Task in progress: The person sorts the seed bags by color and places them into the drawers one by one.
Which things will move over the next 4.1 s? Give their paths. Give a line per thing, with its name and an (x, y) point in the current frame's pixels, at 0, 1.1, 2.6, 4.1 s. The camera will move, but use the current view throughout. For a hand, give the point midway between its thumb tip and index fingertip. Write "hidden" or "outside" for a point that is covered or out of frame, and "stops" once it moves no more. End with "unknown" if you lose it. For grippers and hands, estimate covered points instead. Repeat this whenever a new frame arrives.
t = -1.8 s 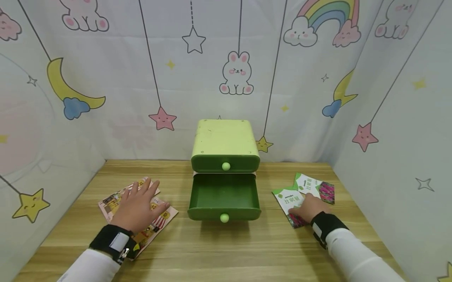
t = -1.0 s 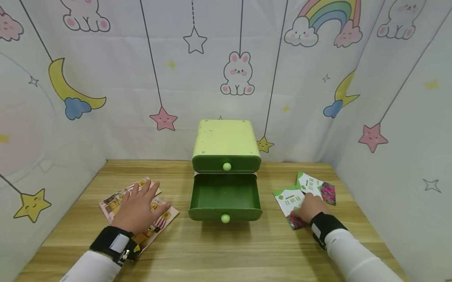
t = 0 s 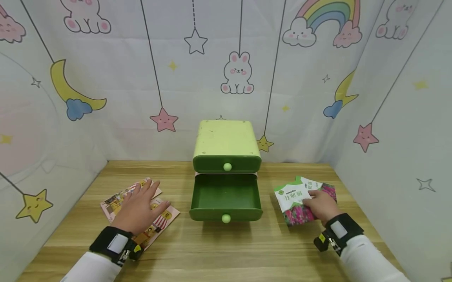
green and white seed bag with pink flowers: (296, 204) (283, 179) (235, 193) (215, 198)
left hand: (164, 191) (174, 174) (208, 181) (200, 184)
right hand: (301, 194) (290, 173) (244, 186) (255, 186)

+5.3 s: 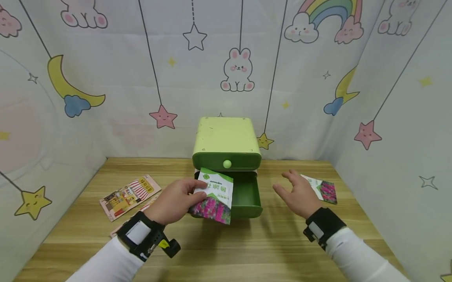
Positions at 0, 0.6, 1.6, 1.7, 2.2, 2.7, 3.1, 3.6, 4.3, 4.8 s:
green and white seed bag with pink flowers: (213, 196) (218, 197) (220, 188) stops
left hand: (204, 189) (209, 190) (218, 183) (217, 182) (214, 182) (212, 185) (209, 178) (189, 166) (170, 167) (169, 171)

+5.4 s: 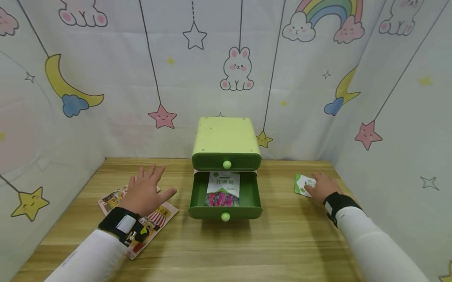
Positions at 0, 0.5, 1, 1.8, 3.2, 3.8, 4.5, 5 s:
green and white seed bag with pink flowers: (307, 186) (305, 186) (308, 186) (298, 192) (301, 190) (299, 185) (294, 174) (295, 165)
right hand: (304, 179) (304, 182) (302, 188) (299, 191) (301, 184) (300, 178) (296, 166) (297, 158)

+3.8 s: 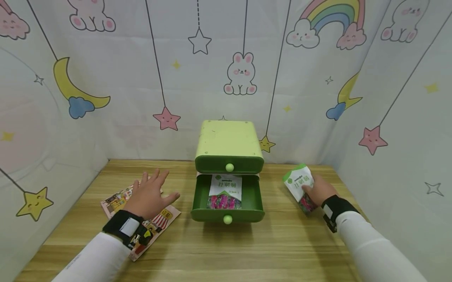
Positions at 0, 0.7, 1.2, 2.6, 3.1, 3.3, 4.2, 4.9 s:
green and white seed bag with pink flowers: (302, 188) (297, 176) (299, 167) (258, 168) (240, 177) (234, 179) (230, 183) (215, 186)
right hand: (302, 181) (298, 170) (299, 161) (264, 161) (247, 170) (241, 174) (242, 177) (268, 171)

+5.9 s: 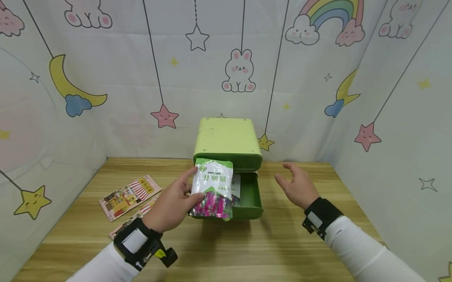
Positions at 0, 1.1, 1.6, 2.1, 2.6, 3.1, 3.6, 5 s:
green and white seed bag with pink flowers: (213, 189) (216, 202) (220, 201) (218, 196) (221, 195) stops
left hand: (198, 179) (208, 191) (213, 193) (215, 183) (213, 186) (197, 181) (202, 155) unknown
right hand: (275, 169) (271, 178) unknown

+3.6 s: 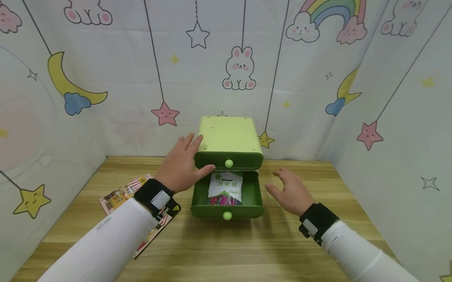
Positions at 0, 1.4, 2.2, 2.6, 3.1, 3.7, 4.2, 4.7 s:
green plastic drawer with round knob: (227, 209) (227, 209) (227, 209) (228, 207) (228, 205) (231, 193) (231, 186) (229, 180)
right hand: (266, 177) (232, 206) (223, 222) (225, 221) (224, 216) (227, 205) (227, 197) (226, 189)

